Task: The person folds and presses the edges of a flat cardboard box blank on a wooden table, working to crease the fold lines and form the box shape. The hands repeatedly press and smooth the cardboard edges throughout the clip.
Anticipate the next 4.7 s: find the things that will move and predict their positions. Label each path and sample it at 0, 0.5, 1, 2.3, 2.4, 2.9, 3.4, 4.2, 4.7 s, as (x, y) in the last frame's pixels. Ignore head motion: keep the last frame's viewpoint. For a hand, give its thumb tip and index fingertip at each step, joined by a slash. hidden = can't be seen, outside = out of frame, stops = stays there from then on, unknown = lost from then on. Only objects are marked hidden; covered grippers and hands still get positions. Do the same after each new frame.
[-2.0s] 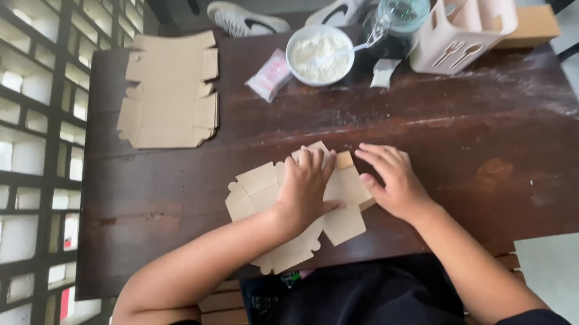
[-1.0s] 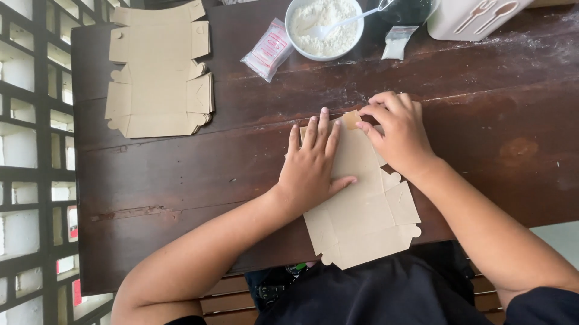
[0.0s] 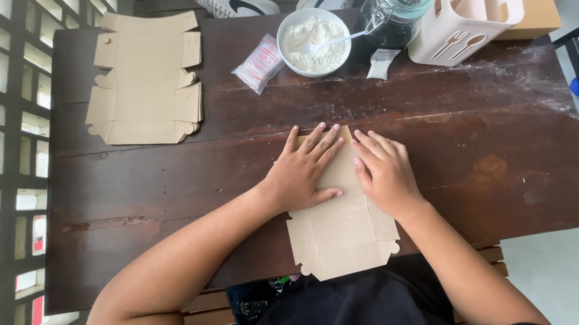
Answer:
right hand: (357, 160)/(352, 142) (350, 153)/(345, 132) (351, 154)/(343, 132) (360, 160)/(352, 143) (363, 157)/(352, 141) (360, 154)/(350, 135) (354, 149)/(345, 127) (351, 157)/(347, 131) (347, 152)/(344, 127)

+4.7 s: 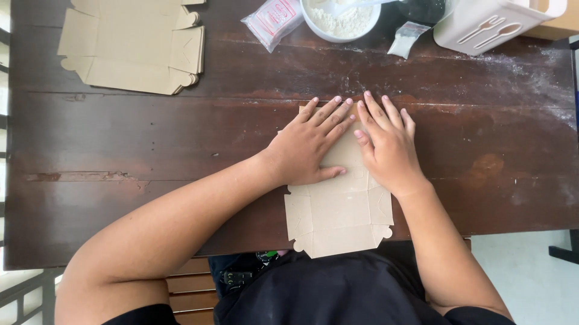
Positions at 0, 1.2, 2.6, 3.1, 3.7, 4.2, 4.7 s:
right hand: (357, 132)/(358, 104) (362, 135)/(360, 116) (361, 134)/(358, 114) (361, 134)/(359, 116) (364, 133)/(362, 120) (366, 132)/(362, 116) (366, 130)/(360, 111)

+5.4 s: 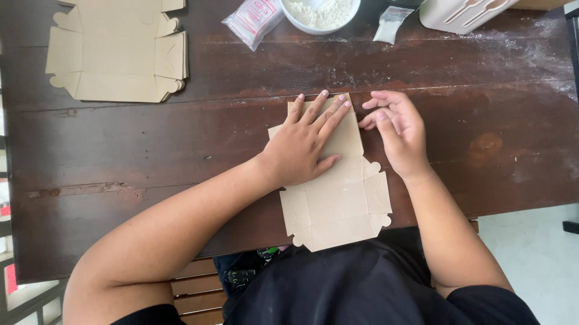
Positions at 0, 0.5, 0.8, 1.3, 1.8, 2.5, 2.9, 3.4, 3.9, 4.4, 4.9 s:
flat cardboard box blank: (328, 171) (328, 170) (327, 169) (328, 167) (328, 168) (326, 169) (330, 166) (332, 141) (327, 137) (326, 145) (328, 150)
left hand: (336, 157)/(348, 107) (336, 158)/(349, 118) (336, 158)/(344, 122) (336, 156)/(342, 122) (336, 159)/(342, 125) (336, 159)/(345, 122) (338, 149)/(347, 117) (339, 116)/(328, 109) (331, 116)/(324, 106) (328, 122)/(332, 105) (331, 124)/(334, 108)
right hand: (381, 113)/(374, 96) (367, 136)/(361, 127) (361, 168)/(358, 151) (359, 142)/(353, 125) (356, 177)/(357, 148) (345, 154)/(351, 121) (351, 160)/(345, 127) (360, 134)/(363, 127) (357, 130)/(359, 126) (358, 122)/(358, 120) (358, 118)/(355, 115)

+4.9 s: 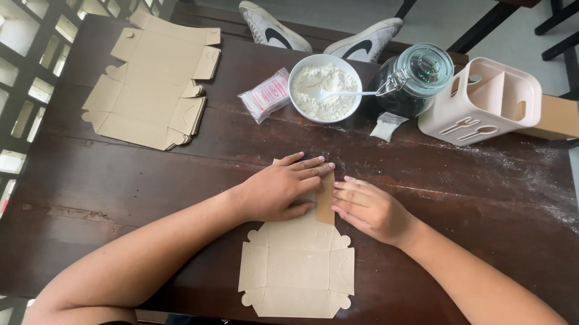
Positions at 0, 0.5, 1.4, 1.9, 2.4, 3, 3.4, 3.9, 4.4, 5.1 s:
flat cardboard box blank: (299, 231) (298, 227) (298, 218) (297, 220) (297, 221) (303, 228) (311, 232) (304, 231) stops
right hand: (334, 208)/(332, 204) (334, 219)/(335, 218) (331, 224)/(334, 221) (331, 224)/(333, 220) (333, 211)/(331, 208) (342, 237)/(335, 227) (351, 225)/(345, 217) (335, 200)/(334, 199) (337, 235)/(334, 226) (333, 208)/(331, 207)

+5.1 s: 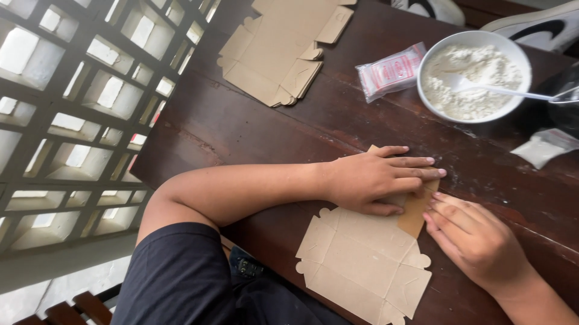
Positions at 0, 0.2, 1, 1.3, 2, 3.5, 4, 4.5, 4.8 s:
flat cardboard box blank: (381, 226) (381, 226) (382, 222) (382, 224) (385, 221) (390, 224) stops
right hand: (428, 218)/(427, 216) (418, 235)/(420, 233) (433, 221)/(436, 221) (434, 211)/(439, 215) (433, 222)/(433, 222) (439, 215)/(443, 218) (437, 224)/(445, 228) (441, 220)/(449, 222) (438, 226)/(445, 234)

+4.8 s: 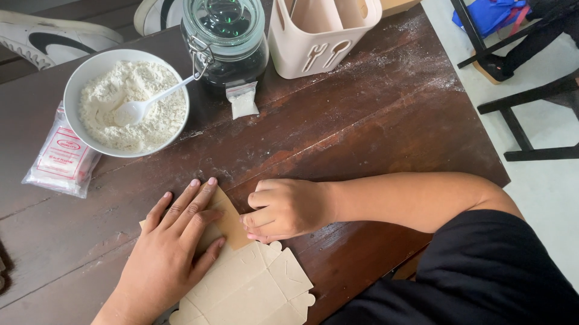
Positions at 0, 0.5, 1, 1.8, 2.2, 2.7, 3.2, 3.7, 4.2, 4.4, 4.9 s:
right hand: (246, 230)/(257, 228) (238, 217)/(248, 217) (243, 225)/(257, 221) (239, 216)/(245, 215) (242, 226)/(254, 221) (234, 214)/(242, 213) (239, 223)/(249, 221) (245, 231)/(254, 227) (240, 221)/(248, 219) (238, 216)/(241, 215) (245, 233)/(258, 228)

